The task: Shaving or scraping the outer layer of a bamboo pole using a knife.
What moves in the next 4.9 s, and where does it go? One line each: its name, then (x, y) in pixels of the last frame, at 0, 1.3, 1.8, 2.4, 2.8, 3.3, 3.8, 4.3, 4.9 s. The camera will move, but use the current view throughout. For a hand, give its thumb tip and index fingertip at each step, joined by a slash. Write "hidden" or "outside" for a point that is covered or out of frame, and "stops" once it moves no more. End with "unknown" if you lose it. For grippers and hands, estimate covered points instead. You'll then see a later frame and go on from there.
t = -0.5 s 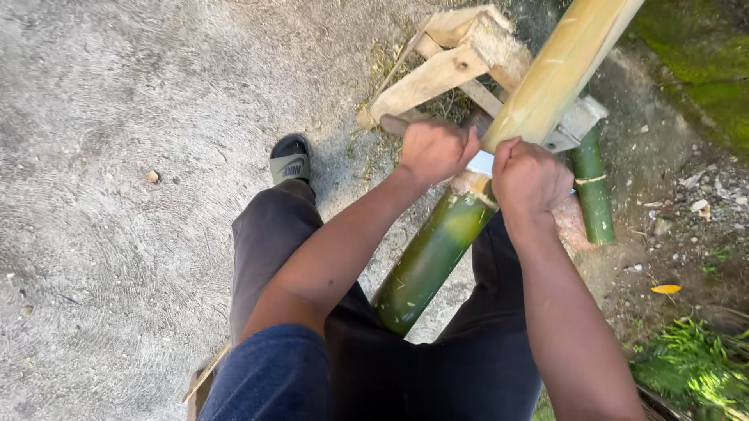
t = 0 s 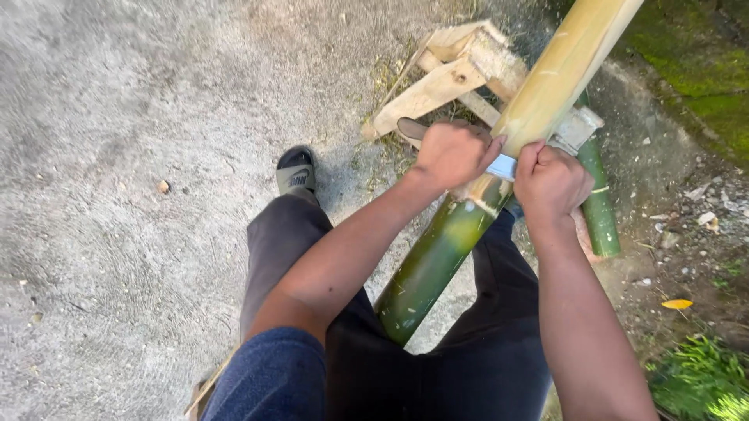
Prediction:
knife with a brown wooden handle: (494, 163) (479, 170) (493, 152) (480, 175) (480, 180) (502, 148) (492, 151) (483, 163) (490, 152)
left hand: (503, 141)/(474, 154) (493, 143)/(459, 166) (509, 122)/(476, 148) (491, 150)/(459, 172) (494, 161)/(459, 182) (520, 120)/(486, 146) (507, 125)/(474, 150) (495, 142)/(465, 164) (506, 127)/(470, 151)
right hand: (538, 136)/(532, 165) (513, 151)/(511, 177) (531, 132)/(529, 153) (514, 156)/(511, 177) (513, 167)/(509, 188) (537, 123)/(536, 150) (529, 128)/(524, 154) (514, 146)/(511, 174) (525, 130)/(520, 156)

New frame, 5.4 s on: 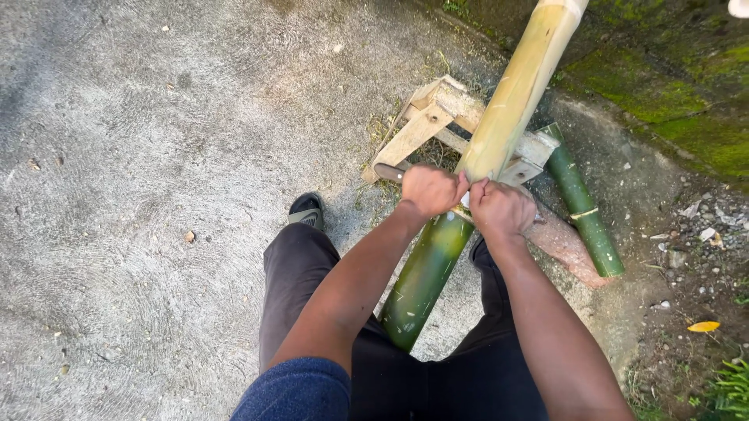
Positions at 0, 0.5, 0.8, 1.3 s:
knife with a brown wooden handle: (460, 195) (463, 188) (469, 179) (467, 186)
left hand: (466, 174)/(445, 195) (471, 168)/(442, 194) (477, 154)/(451, 178) (473, 163)/(447, 187)
right hand: (484, 178)/(486, 197) (489, 170)/(490, 199) (497, 158)/(496, 179) (492, 169)/(491, 188)

